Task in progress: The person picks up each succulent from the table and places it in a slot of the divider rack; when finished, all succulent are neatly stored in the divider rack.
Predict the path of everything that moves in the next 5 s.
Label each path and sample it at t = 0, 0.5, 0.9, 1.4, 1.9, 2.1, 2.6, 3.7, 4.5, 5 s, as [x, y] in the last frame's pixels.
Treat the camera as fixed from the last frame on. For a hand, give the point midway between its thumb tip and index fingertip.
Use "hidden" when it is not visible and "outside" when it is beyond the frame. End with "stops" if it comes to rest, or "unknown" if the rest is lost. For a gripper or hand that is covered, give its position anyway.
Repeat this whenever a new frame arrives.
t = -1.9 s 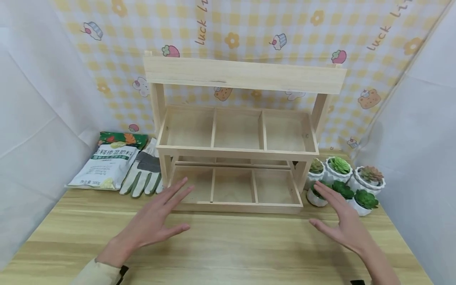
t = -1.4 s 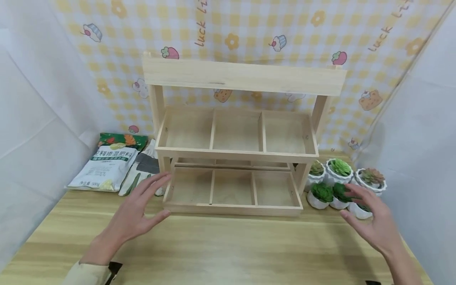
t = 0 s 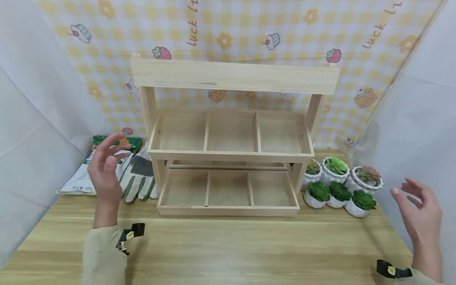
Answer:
reddish succulent in white scalloped pot: [364, 181] [364, 181] [364, 181] [364, 178] [364, 178] [363, 179] [366, 179] [381, 163] [347, 171] [319, 182]
left hand: [113, 146] [125, 131] [147, 129] [153, 130] stops
right hand: [403, 184] [397, 180] [384, 179] [373, 178] [367, 180] [371, 181] [374, 181] [386, 160] [352, 167] [324, 180]

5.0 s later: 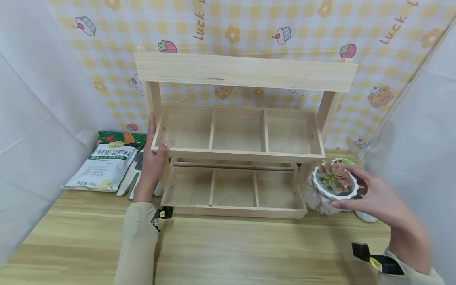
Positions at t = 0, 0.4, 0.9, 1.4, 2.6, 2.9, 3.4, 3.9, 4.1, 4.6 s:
reddish succulent in white scalloped pot: [331, 186] [310, 196] [293, 195] [287, 190] [278, 188] stops
right hand: [334, 183] [310, 193] [294, 192] [288, 186] [279, 185] [277, 188] [277, 189] [281, 188] [289, 188] [320, 191]

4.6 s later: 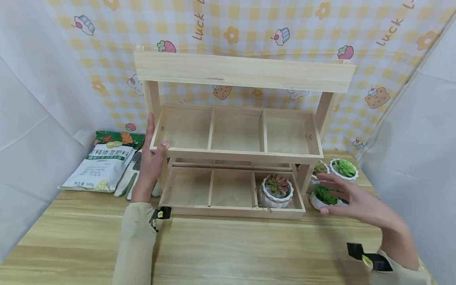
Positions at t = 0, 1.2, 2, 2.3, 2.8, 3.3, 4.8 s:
bright green succulent in white scalloped pot: [343, 171] [343, 171] [343, 171] [342, 171] [342, 170] [357, 166] [333, 195]
right hand: [318, 191] [356, 171] [339, 172] [343, 170] [346, 169] [363, 164] [344, 188]

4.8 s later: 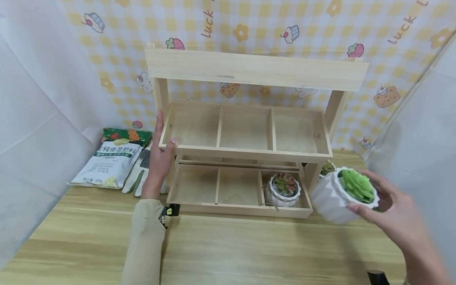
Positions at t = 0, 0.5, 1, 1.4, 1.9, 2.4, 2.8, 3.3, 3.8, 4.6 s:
bright green succulent in white scalloped pot: [346, 195] [306, 203] [275, 195] [256, 192] [246, 185] [244, 180] [241, 183] [239, 186] stops
right hand: [354, 188] [308, 195] [275, 192] [256, 186] [246, 179] [244, 174] [241, 176] [238, 181] [237, 183] [273, 194]

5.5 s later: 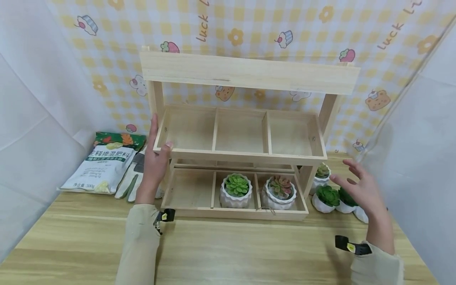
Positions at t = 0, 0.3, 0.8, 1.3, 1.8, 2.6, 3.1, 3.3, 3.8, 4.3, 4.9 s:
olive succulent in white scalloped pot: [321, 175] [321, 175] [321, 175] [322, 173] [322, 173] [324, 171] [330, 168] [333, 166] [344, 169] [357, 189] [306, 211]
right hand: [339, 167] [329, 168] [320, 169] [317, 170] [318, 171] [319, 168] [331, 165] [336, 163] [351, 166] [363, 184] [311, 208]

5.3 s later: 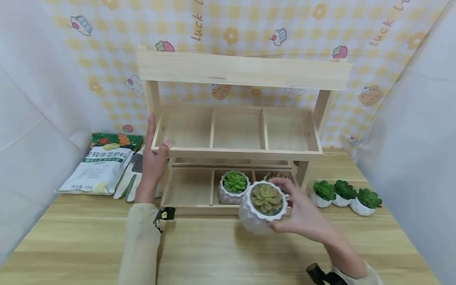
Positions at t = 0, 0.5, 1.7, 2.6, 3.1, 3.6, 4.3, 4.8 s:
olive succulent in white scalloped pot: [264, 205] [235, 205] [193, 191] [191, 181] [189, 182] [187, 184] stops
right hand: [266, 205] [237, 202] [193, 188] [191, 176] [188, 179] [185, 180] [185, 183] [196, 193]

